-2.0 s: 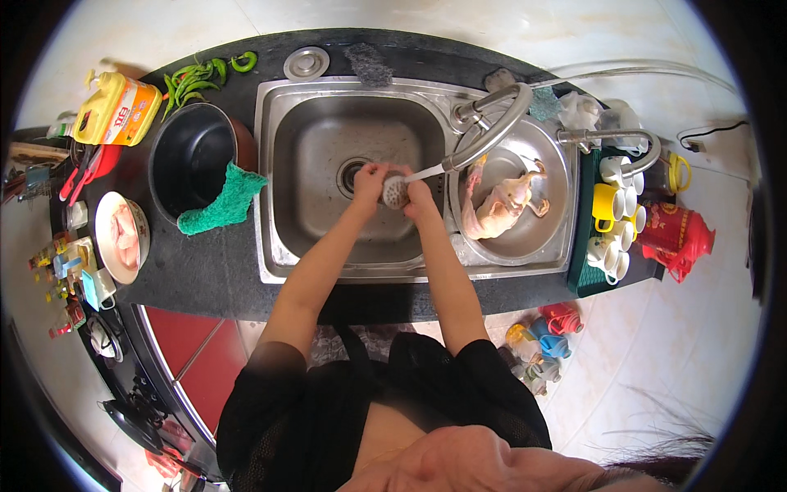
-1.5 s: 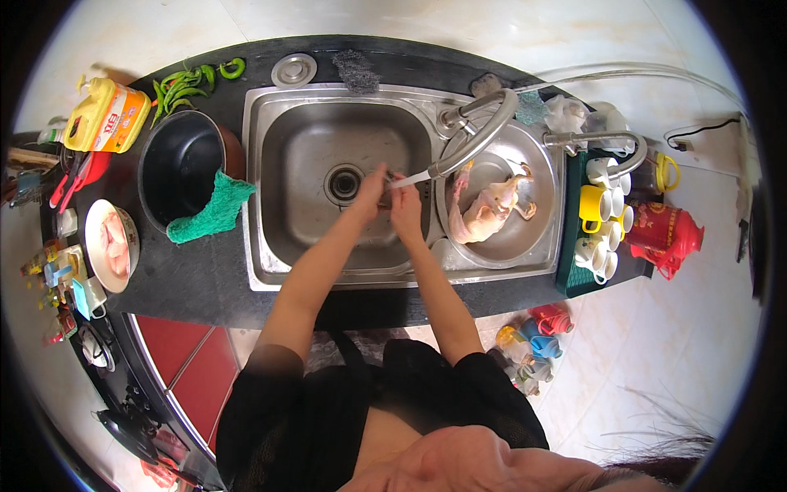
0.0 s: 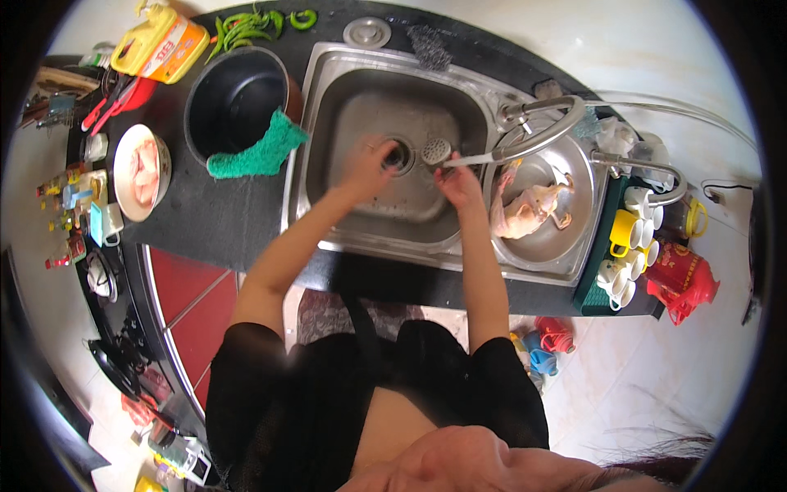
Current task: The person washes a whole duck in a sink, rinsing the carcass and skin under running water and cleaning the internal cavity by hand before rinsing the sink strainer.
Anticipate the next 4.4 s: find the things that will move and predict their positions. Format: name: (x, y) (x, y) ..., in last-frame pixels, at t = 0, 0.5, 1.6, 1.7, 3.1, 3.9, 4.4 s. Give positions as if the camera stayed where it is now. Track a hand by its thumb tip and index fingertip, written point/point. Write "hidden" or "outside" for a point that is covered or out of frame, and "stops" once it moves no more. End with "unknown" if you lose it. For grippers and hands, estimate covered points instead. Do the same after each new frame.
round metal sink strainer: (435, 151) (411, 180) (389, 155) stops
left hand: (391, 171)/(393, 145) (314, 185)/(320, 170) (313, 187)/(316, 183) (313, 188)/(316, 184) (312, 184)/(320, 169) (321, 181)/(322, 160) (317, 182)/(319, 157)
right hand: (454, 154)/(446, 151) (417, 176)/(416, 169) (431, 204)/(435, 196) (429, 213)/(431, 205) (420, 165)/(413, 162) (352, 278)/(331, 235) (351, 204)/(368, 179)

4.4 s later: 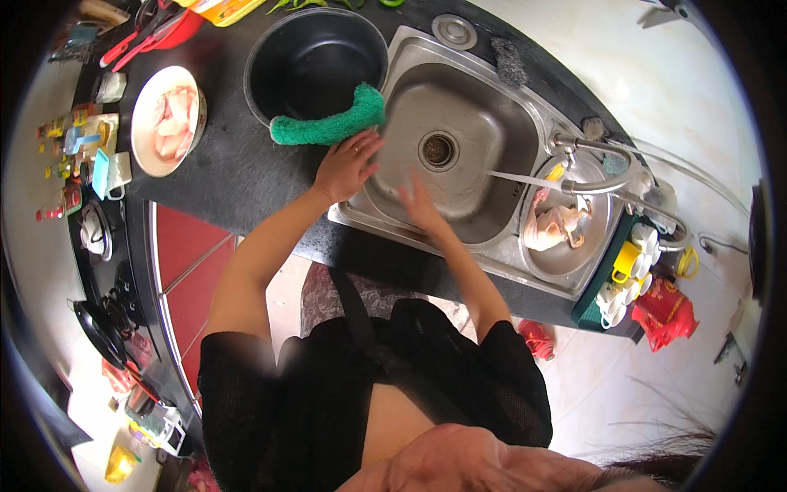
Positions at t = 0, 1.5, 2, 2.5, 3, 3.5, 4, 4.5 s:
whole plucked duck: (555, 225) (543, 218) (571, 234) (485, 188) (473, 161) (463, 165) stops
left hand: (375, 166)/(382, 141) (545, 216)/(540, 207) (561, 229)/(558, 223) (458, 197)/(460, 181) (454, 178)/(454, 166) (451, 162)/(448, 152) (453, 163)/(450, 163) (442, 137)/(441, 141)
right hand: (396, 192)/(414, 170) (557, 227)/(541, 220) (577, 247)/(572, 232) (491, 203)/(491, 185) (481, 171)/(490, 161) (469, 165)/(482, 147) (487, 160)/(489, 160) (485, 160)/(488, 157)

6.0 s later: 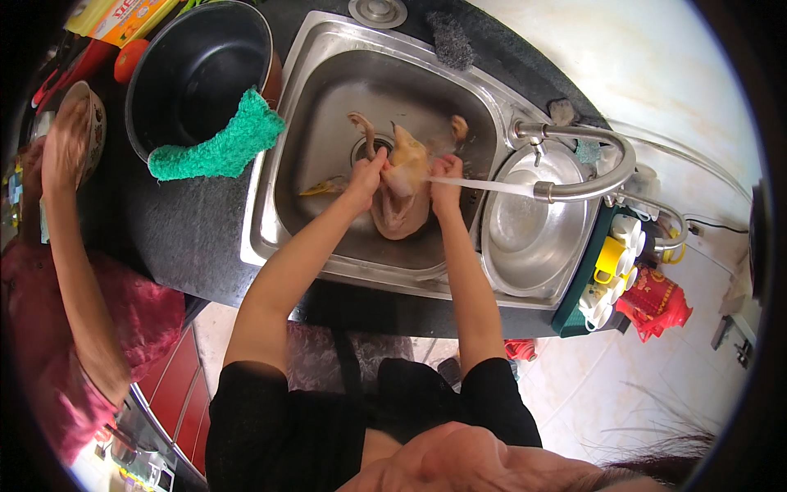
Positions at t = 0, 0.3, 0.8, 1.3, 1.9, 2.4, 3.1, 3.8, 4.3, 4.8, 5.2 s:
whole plucked duck: (403, 182) (389, 178) (412, 185) (398, 187) (404, 186) (391, 182) (383, 182) (377, 190) (386, 186) (386, 182) (378, 176)
left hand: (383, 150)/(386, 167) (390, 153)/(390, 157) (394, 157)/(384, 159) (416, 143)/(409, 149) (416, 144)/(414, 150) (389, 142)/(394, 145) (365, 153)/(367, 151) (340, 158)/(344, 157) (349, 188)/(349, 168) (437, 175)/(435, 178) (469, 204)/(464, 207)
right hand: (436, 161)/(441, 157) (390, 183)/(396, 165) (429, 160)/(425, 158) (415, 157)/(419, 157) (432, 149)/(428, 157) (416, 160)/(419, 146) (397, 168)/(397, 154) (402, 158)/(397, 162) (386, 156)/(388, 146) (382, 192)/(394, 169) (374, 213)/(374, 189)

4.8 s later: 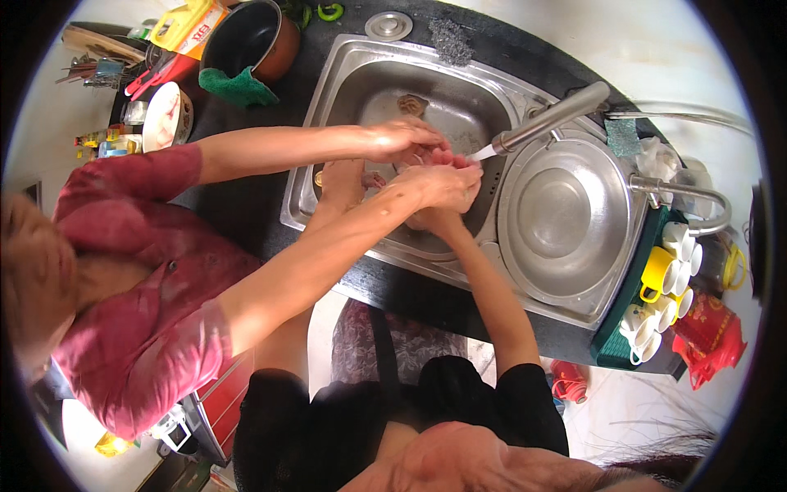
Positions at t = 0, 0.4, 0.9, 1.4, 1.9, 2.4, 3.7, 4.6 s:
whole plucked duck: (412, 166) (410, 164) (417, 170) (423, 170) (365, 181) stops
left hand: (449, 157)/(450, 161) (488, 191)/(488, 197) (464, 152)/(464, 153) (429, 203)/(422, 195) (434, 267)/(435, 259) (402, 312)/(402, 304) (443, 219)/(438, 204) (476, 137)/(495, 132)
right hand: (425, 186)/(437, 166) (410, 198)/(414, 180) (484, 175)/(475, 171) (470, 154)/(462, 153) (430, 177)/(437, 177) (461, 161)/(462, 160) (473, 125)/(477, 134) (495, 129)/(470, 129)

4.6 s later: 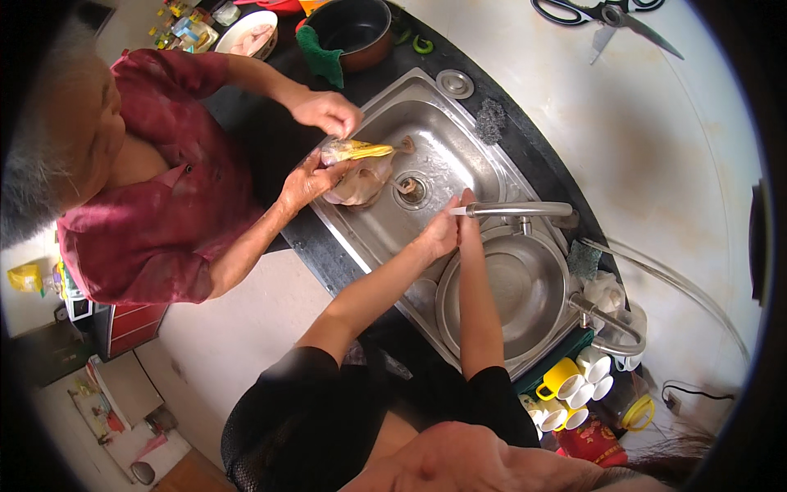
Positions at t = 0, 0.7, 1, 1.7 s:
left hand: (447, 195)/(464, 198) (435, 203)/(435, 198) (431, 214)/(421, 209) (436, 212)/(435, 208)
right hand: (466, 195)/(446, 186) (432, 202)/(415, 205) (418, 201)/(415, 213) (430, 203)/(434, 206)

